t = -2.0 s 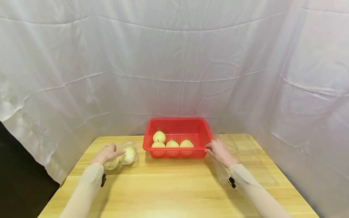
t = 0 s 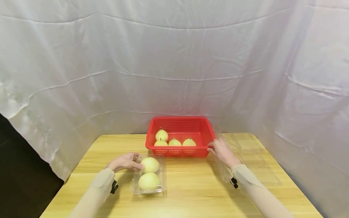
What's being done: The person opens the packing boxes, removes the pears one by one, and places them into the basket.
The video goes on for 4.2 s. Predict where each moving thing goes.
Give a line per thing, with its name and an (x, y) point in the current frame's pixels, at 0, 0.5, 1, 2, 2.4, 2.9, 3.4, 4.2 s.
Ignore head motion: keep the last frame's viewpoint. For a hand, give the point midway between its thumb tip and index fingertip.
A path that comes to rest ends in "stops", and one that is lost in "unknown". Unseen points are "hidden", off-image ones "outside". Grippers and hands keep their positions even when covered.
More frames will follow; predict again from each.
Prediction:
clear plastic clamshell box: (149, 175) (162, 175) (171, 175) stops
yellow pear: (149, 182) (161, 181) (170, 181) stops
yellow pear: (150, 165) (161, 164) (170, 164) stops
left hand: (143, 162) (155, 162) (164, 162) (163, 159) (162, 168) (159, 176) (158, 181) (159, 185)
right hand: (208, 149) (208, 148) (196, 154) (174, 181) (169, 180) (163, 180) (161, 181) (160, 180)

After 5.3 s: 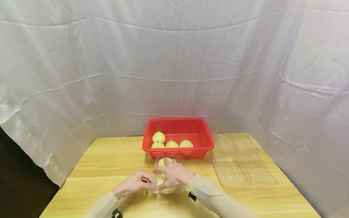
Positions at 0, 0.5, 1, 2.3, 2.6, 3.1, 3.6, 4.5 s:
clear plastic clamshell box: (167, 176) (167, 176) (167, 176) (166, 176) (166, 176) (166, 176) (166, 176) (176, 177)
left hand: (155, 186) (154, 176) (155, 171) (158, 160) (158, 159) (157, 161) stops
right hand: (155, 180) (156, 181) (155, 181) (154, 180) (154, 180) (155, 179) (164, 172) (196, 160)

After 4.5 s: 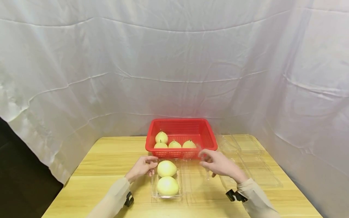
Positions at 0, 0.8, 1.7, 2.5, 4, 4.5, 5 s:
clear plastic clamshell box: (179, 178) (185, 178) stops
yellow pear: (167, 186) (167, 186) (167, 186) (167, 186) (174, 181) stops
left hand: (159, 162) (161, 160) (160, 161) (160, 161) (178, 177) (180, 176) (181, 178)
right hand: (199, 161) (209, 169) (203, 156) (204, 150) stops

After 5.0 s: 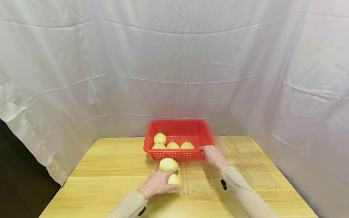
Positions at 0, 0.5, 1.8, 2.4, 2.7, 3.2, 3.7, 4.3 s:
yellow pear: (172, 182) (173, 181) (165, 151) (161, 143) (161, 144) (162, 140) (165, 133) (171, 132)
left hand: (179, 179) (178, 180) (171, 151) (165, 136) (164, 133) (166, 134) (169, 129) (177, 130)

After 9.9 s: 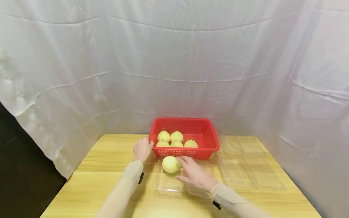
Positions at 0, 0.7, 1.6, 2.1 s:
right hand: (178, 167) (181, 167) (170, 165) (170, 166)

